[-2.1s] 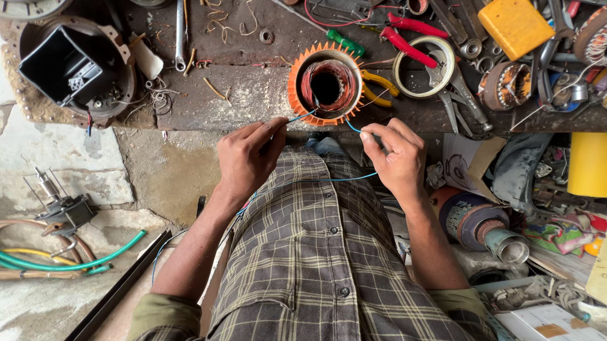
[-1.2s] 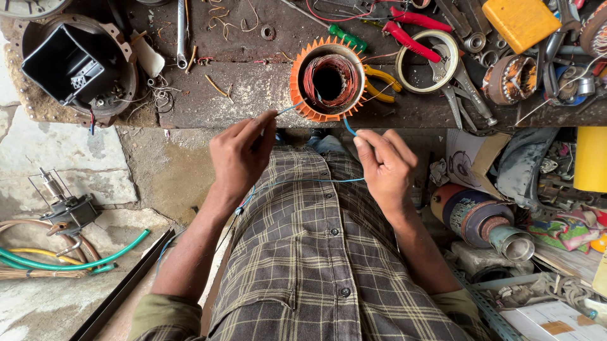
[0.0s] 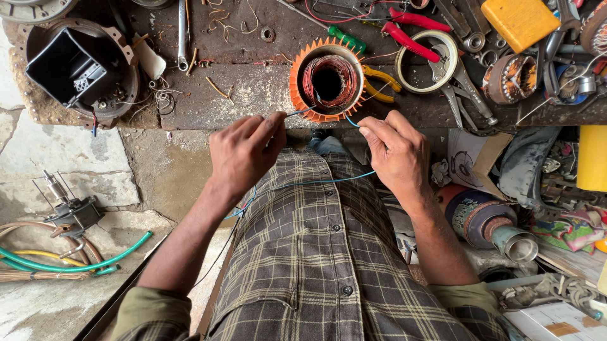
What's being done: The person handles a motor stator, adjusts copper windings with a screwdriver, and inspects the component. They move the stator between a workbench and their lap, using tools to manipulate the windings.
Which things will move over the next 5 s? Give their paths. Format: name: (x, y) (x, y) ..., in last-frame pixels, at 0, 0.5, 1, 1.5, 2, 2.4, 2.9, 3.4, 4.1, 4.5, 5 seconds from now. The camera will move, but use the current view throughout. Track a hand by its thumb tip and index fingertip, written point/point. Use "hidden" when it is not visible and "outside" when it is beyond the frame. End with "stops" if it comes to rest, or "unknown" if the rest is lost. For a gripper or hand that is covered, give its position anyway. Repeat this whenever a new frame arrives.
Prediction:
blue test lead wires: (303, 183) (305, 183) (304, 182) (306, 187) (305, 182) (309, 179) (308, 168) (307, 168) (308, 161) (304, 187) (196, 260)
left hand: (282, 122)/(284, 117) (280, 117)/(281, 109) (270, 118)/(271, 110) (269, 117)/(269, 109) (268, 118)/(268, 110) (270, 106)/(271, 99) (283, 71)/(282, 70) (289, 77)/(290, 70) (288, 79)/(289, 71) (187, 87)/(195, 105) (225, 195)/(232, 192)
right hand: (361, 129)/(362, 122) (362, 130)/(363, 123) (363, 130)/(365, 123) (392, 132)/(396, 125) (399, 116)/(405, 109) (405, 115)/(411, 107) (404, 115)/(410, 106) (405, 113)/(410, 106) (415, 79)/(420, 72) (399, 167)/(394, 151) (239, 185)/(231, 179)

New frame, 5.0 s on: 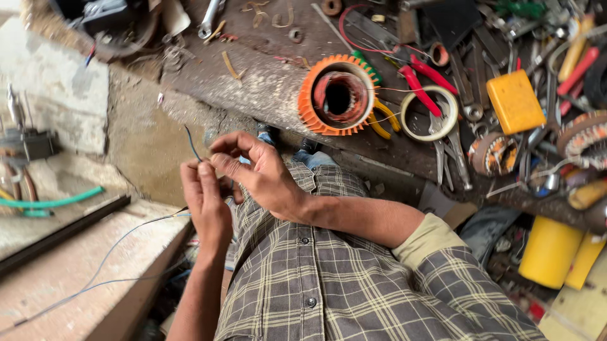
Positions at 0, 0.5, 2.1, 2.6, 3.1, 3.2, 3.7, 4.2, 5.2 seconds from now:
orange finned motor stator with copper windings: (337, 96) (337, 96) (337, 96) (337, 96) (337, 96) (337, 96) (341, 101) (340, 103) (349, 94)
blue test lead wires: (152, 221) outside hidden hidden outside stops
left hand: (204, 166)/(213, 167) outside outside unknown
right hand: (224, 160)/(218, 152) (260, 165)/(259, 170) (229, 213)/(231, 205) (323, 192)/(324, 188) (381, 138)/(388, 128) (367, 137)/(377, 118) (349, 140)/(355, 131) (410, 96)/(407, 98) (399, 134)/(404, 133)

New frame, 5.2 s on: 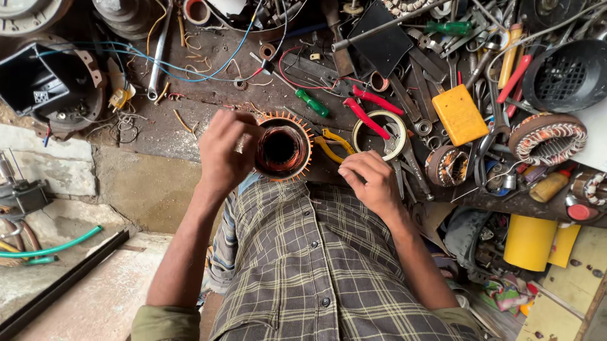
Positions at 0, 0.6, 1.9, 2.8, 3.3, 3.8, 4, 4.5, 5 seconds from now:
orange finned motor stator with copper windings: (280, 147) (282, 147) (168, 272) (201, 242) (205, 251) (210, 254) (204, 257) (197, 262) (198, 247)
left hand: (257, 129)/(255, 129) (264, 190)/(249, 124) (173, 331)/(135, 217) (203, 303)/(176, 199) (195, 318)/(154, 209) (198, 325)/(146, 217) (202, 328)/(136, 221) (203, 332)/(132, 227) (166, 320)/(171, 197)
right hand: (342, 169)/(346, 166) (315, 183)/(310, 121) (225, 259)/(218, 216) (240, 241)/(252, 199) (266, 233)/(270, 202) (272, 235)/(274, 205) (255, 248)/(256, 218) (243, 250)/(245, 219) (253, 237)/(260, 209)

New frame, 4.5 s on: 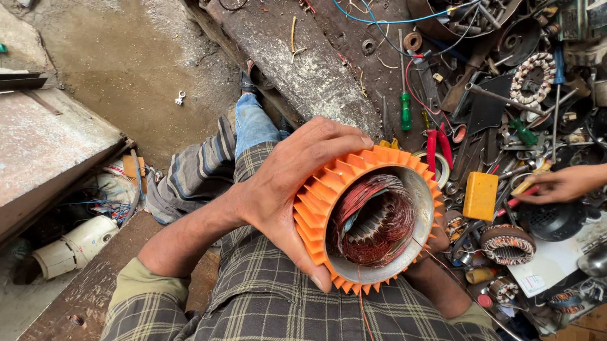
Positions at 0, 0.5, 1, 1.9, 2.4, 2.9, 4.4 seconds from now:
orange finned motor stator with copper windings: (368, 218) (361, 200) (319, 204) (282, 198) (300, 214) (311, 216) (300, 214)
left hand: (325, 287)/(362, 147) (303, 258)/(347, 129) (230, 235)/(334, 129) (220, 184)/(325, 140) (233, 173)/(356, 163) (227, 178)/(368, 171) (221, 171)/(363, 176)
right hand: (353, 218)/(374, 191) (372, 212)/(395, 191) (353, 260)/(394, 202) (331, 261)/(359, 218) (329, 280)/(346, 276) (344, 287)/(356, 283) (335, 280)/(348, 281)

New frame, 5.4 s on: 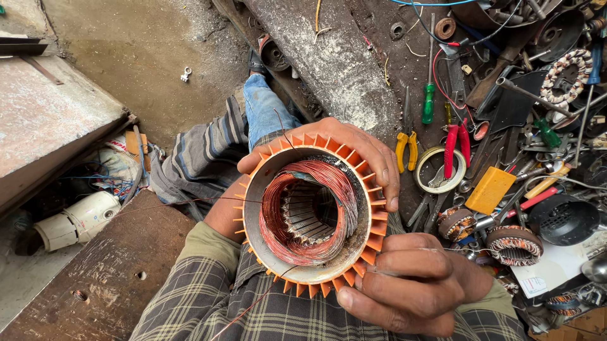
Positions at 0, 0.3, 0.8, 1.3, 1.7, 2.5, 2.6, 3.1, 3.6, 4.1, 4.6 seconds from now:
orange finned motor stator with copper windings: (311, 214) (310, 213) (317, 199) (158, 130) outside hidden hidden hidden hidden hidden hidden
left hand: (232, 165)/(382, 185) (230, 165)/(382, 183) (228, 185)/(373, 137) (59, 139)/(222, 67) outside unknown
right hand: (340, 293)/(339, 295) (344, 292)/(340, 294) (357, 275)/(392, 243) (207, 227)/(211, 108) outside unknown

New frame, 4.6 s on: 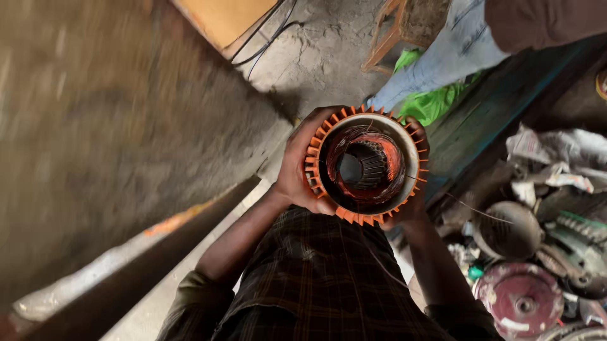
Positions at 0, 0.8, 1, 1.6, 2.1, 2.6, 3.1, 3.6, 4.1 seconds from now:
orange finned motor stator with copper windings: (365, 165) outside outside outside outside outside outside outside outside
left hand: (335, 208)/(332, 110) outside outside outside outside outside outside outside outside
right hand: (376, 212)/(394, 118) outside outside outside outside outside outside outside outside

